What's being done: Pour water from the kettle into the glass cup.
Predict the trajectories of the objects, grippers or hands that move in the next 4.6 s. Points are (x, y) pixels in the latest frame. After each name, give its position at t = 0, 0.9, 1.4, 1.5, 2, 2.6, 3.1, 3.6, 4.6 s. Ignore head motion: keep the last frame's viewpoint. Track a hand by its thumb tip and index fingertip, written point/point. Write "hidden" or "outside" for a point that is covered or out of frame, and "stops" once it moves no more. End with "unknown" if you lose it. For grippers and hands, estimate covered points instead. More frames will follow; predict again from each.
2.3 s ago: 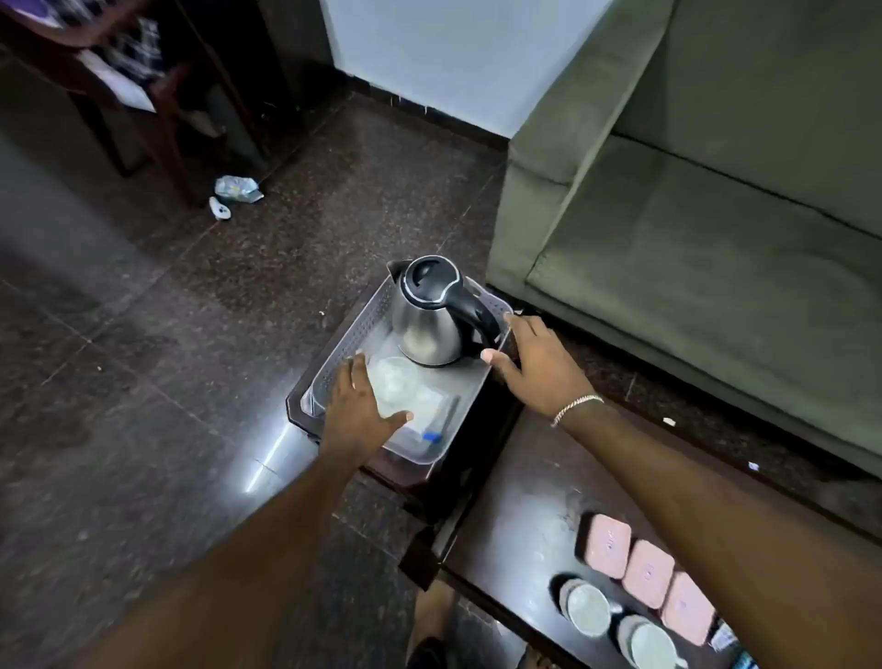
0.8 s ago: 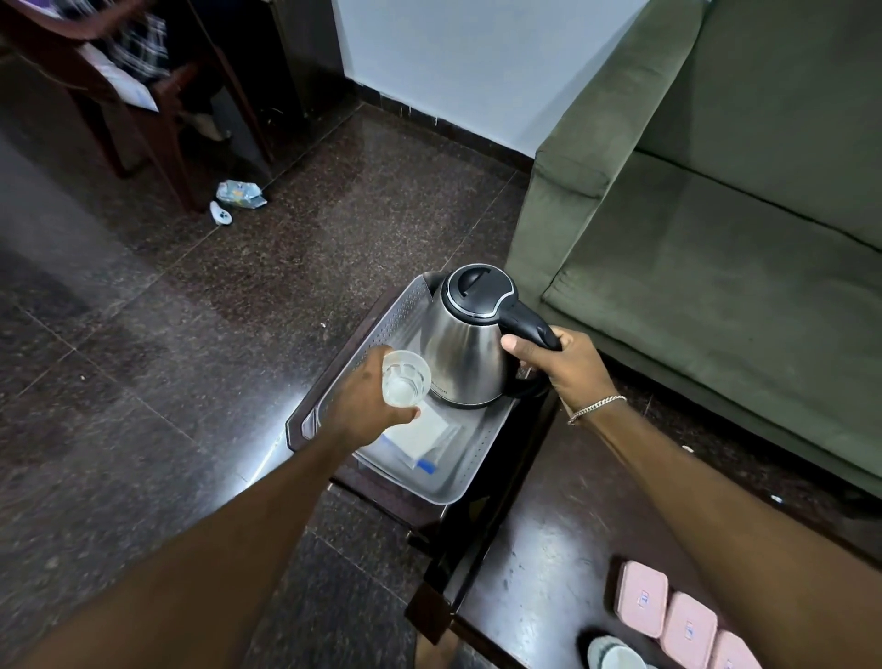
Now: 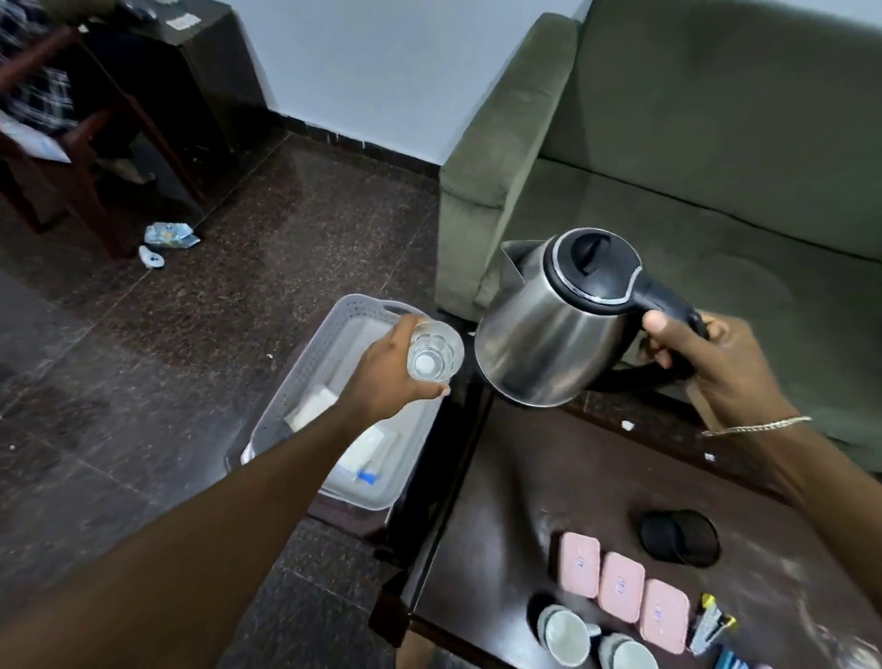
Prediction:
steel electric kettle: (562, 317) (817, 505) (766, 477) (756, 476) (739, 477) (734, 479) (740, 482) stops
clear glass cup: (434, 353) (624, 462) (618, 462) (617, 464) (616, 473) (609, 473) stops
left hand: (449, 392)/(426, 331) (633, 501)/(627, 445) (625, 501)/(623, 448) (623, 504)/(622, 449) (623, 513)/(629, 461) (625, 515)/(614, 458) (613, 513)/(597, 455) (609, 510)/(599, 459) (607, 507)/(599, 460)
right hand: (652, 316)/(651, 347) outside/(874, 503) (780, 478)/(832, 476) (769, 477)/(816, 471) (734, 477)/(776, 469) (721, 477)/(768, 467) (723, 478)/(768, 468) stops

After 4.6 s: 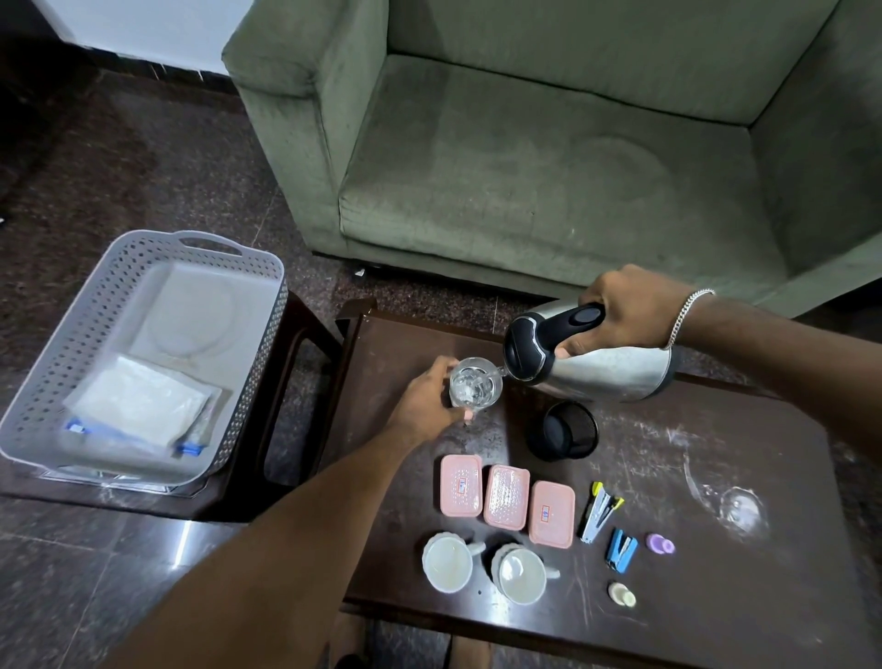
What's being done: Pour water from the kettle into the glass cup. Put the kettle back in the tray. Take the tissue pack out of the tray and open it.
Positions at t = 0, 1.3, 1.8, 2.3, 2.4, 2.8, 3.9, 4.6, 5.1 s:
steel electric kettle: (584, 352) (565, 319) (253, 230) (126, 249) (135, 258) (145, 274) (152, 282) stops
clear bag with blue zipper: (143, 407) (143, 407) (143, 407) (143, 407) (143, 407) (143, 407) (132, 413) (231, 363) (484, 411)
white tissue: (139, 401) (139, 401) (139, 401) (139, 401) (139, 401) (139, 401) (133, 408) (235, 366) (479, 426)
left hand: (472, 418)/(460, 371) (416, 393)/(396, 328) (150, 350)/(98, 278) (103, 430)/(86, 377) (112, 431)/(99, 380) (133, 417)/(122, 371) (113, 398)/(78, 364) (197, 343)/(161, 349) (463, 375)/(449, 398)
right hand: (555, 353)/(607, 330) (625, 290)/(639, 299) (252, 156)/(331, 196) (79, 205)/(157, 228) (99, 224)/(159, 241) (131, 253)/(159, 264) (175, 404)/(169, 402) (282, 360)/(278, 356) (538, 427)/(530, 411)

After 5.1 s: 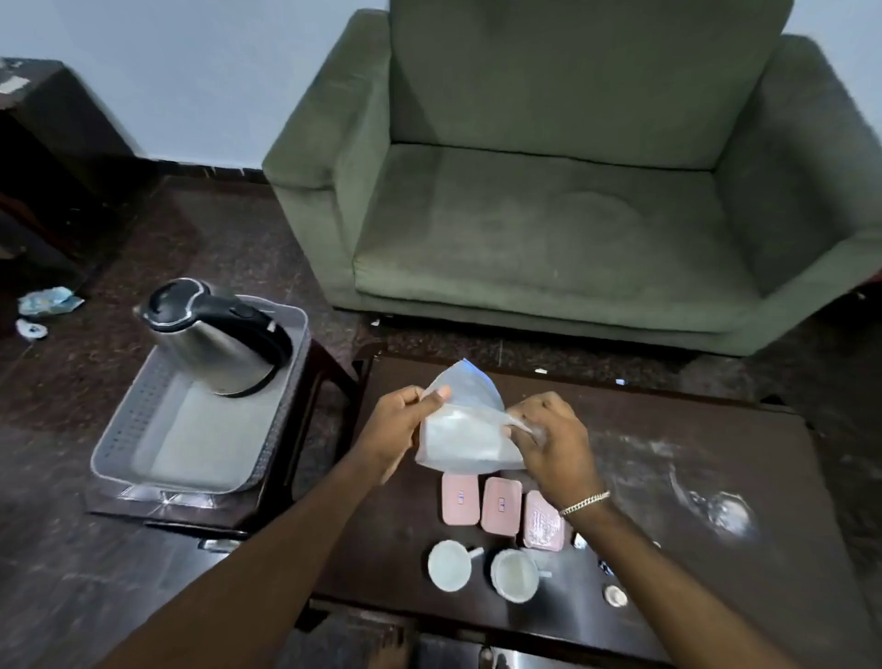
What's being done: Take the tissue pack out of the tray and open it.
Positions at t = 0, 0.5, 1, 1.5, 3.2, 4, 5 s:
clear bag with blue zipper: (467, 421) (507, 473) (510, 433) (513, 431) (556, 417) (554, 430) (506, 429)
white tissue: (464, 433) (476, 488) (489, 457) (502, 425) (544, 399) (524, 415) (538, 427)
left hand: (449, 392)/(442, 414) (486, 441)/(495, 438) (486, 389)/(476, 410) (454, 433)/(484, 422) (524, 508)/(549, 430) (532, 494)/(557, 420) (485, 449)/(506, 389)
right hand: (513, 433)/(505, 419) (549, 424)/(536, 417) (520, 425)/(518, 413) (559, 445)/(549, 431) (554, 438)/(549, 447) (541, 429)/(537, 433) (542, 419)/(534, 416)

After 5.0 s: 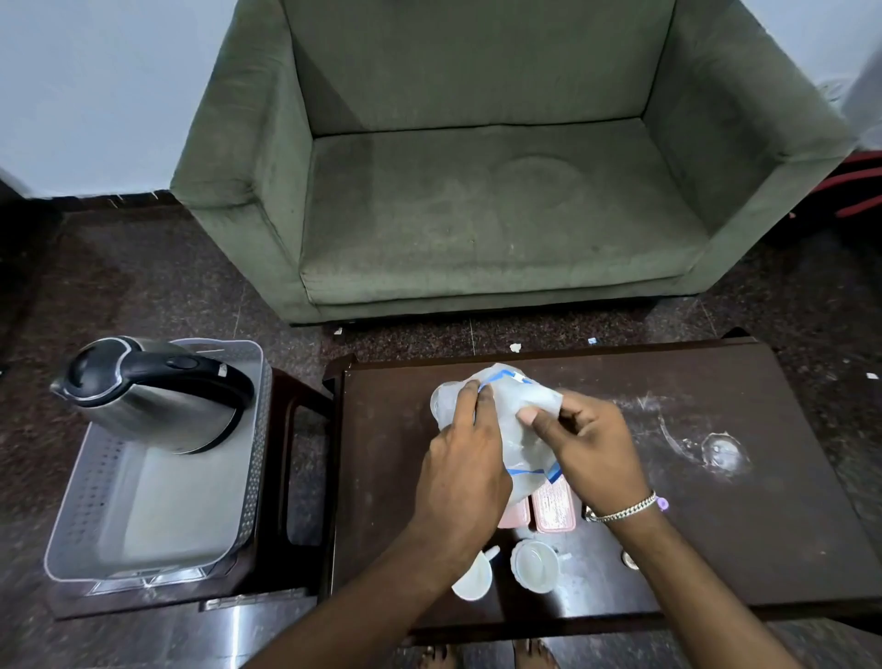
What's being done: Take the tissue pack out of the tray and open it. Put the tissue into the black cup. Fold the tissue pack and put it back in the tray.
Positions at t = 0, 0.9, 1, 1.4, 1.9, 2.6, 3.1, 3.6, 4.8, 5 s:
clear bag with blue zipper: (491, 428) (513, 453) (510, 460) (511, 469) (505, 460) (472, 461) (470, 463) (477, 446) (482, 421) (504, 419)
white tissue: (524, 421) (563, 430) (548, 439) (551, 431) (590, 380) (568, 421) (543, 415) (555, 420) stops
left hand: (474, 454)/(483, 386) (512, 408)/(523, 435) (532, 417)/(531, 431) (522, 431)/(512, 441) (505, 427)/(494, 435) (470, 423)/(462, 439) (448, 447)/(457, 441) (449, 424)/(456, 416) (408, 430)/(410, 439) (455, 446)/(423, 420)
right hand: (526, 411)/(518, 410) (557, 387)/(553, 385) (537, 401)/(532, 397) (539, 416)/(572, 349) (590, 353)/(609, 355) (598, 416)/(583, 408) (549, 414)/(559, 392) (491, 496)/(493, 464) (560, 402)/(552, 397) (572, 376)/(561, 373)

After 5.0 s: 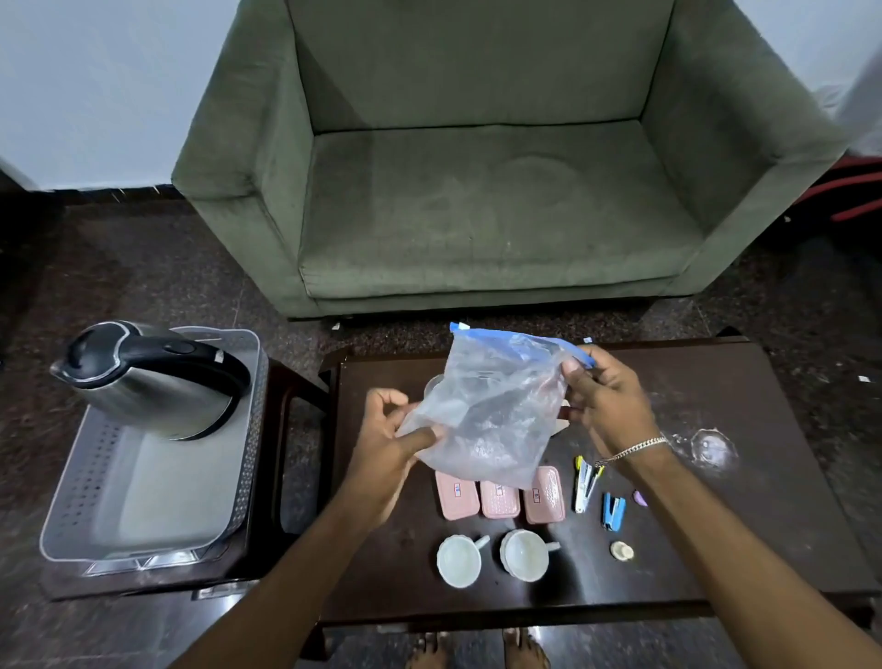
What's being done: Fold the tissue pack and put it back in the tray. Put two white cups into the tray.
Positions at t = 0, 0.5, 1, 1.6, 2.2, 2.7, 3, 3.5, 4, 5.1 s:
clear bag with blue zipper: (493, 406) (489, 412) (489, 401) (444, 401) (169, 451) (154, 497) (171, 500) (179, 493) (158, 493) (155, 482)
left hand: (445, 430)/(415, 405) (476, 429)/(477, 393) (456, 426)/(446, 377) (393, 399)/(387, 404) (115, 469)/(108, 454) (133, 527)/(117, 488) (145, 514)/(132, 487) (144, 522)/(138, 474) (144, 504)/(130, 473) (410, 441)/(394, 376)
right hand: (561, 365)/(550, 362) (531, 376)/(578, 311) (543, 418)/(523, 372) (492, 366)/(487, 369) (216, 443)/(198, 432) (196, 495)/(193, 482) (207, 490)/(206, 478) (223, 485)/(214, 462) (186, 486)/(175, 475) (443, 423)/(447, 379)

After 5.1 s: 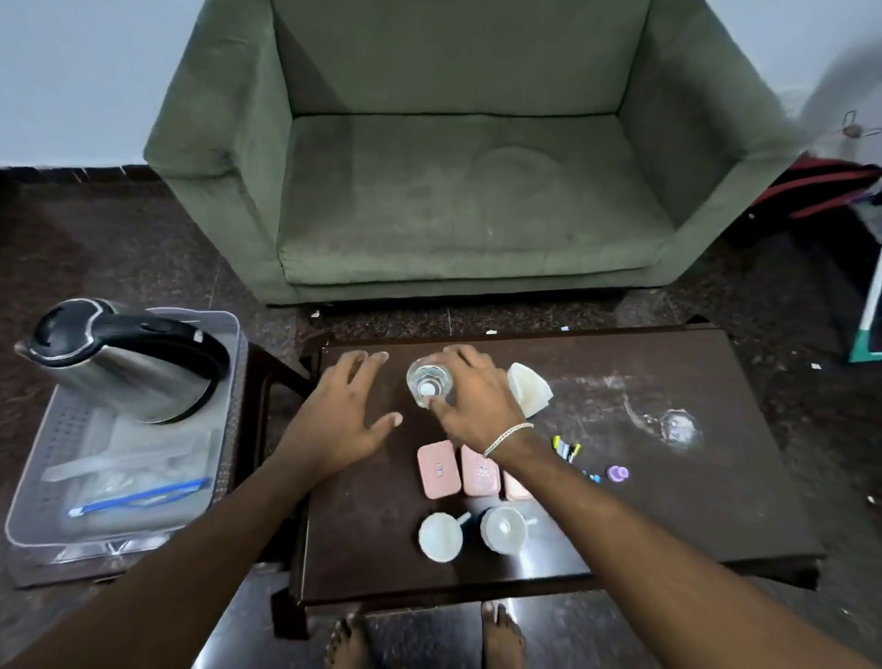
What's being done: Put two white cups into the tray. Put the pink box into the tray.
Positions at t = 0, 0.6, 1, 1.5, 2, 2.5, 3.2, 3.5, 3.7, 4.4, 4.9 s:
white cup: (441, 537) (441, 537) (449, 538) (439, 534) (95, 448) (51, 450) (89, 446) (93, 442) (97, 442) (87, 446) (87, 446)
white cup: (504, 530) (504, 530) (503, 531) (493, 522) (200, 407) (128, 430) (166, 436) (172, 433) (171, 434) (178, 432) (178, 432)
left hand: (397, 420)/(380, 357) (469, 481)/(456, 425) (468, 575)/(448, 510) (440, 553)/(437, 510) (131, 470)/(109, 417) (70, 476)/(61, 423) (88, 472)/(88, 419) (90, 472)/(85, 424) (101, 478)/(88, 422) (310, 452)/(299, 399) (449, 511)/(435, 432)
right hand: (429, 402)/(433, 360) (527, 454)/(522, 420) (504, 569)/(491, 508) (496, 546)/(486, 495) (183, 438)/(195, 368) (113, 459)/(121, 399) (163, 459)/(159, 405) (164, 457)/(170, 405) (162, 460)/(169, 407) (323, 443)/(339, 408) (497, 495)/(491, 438)

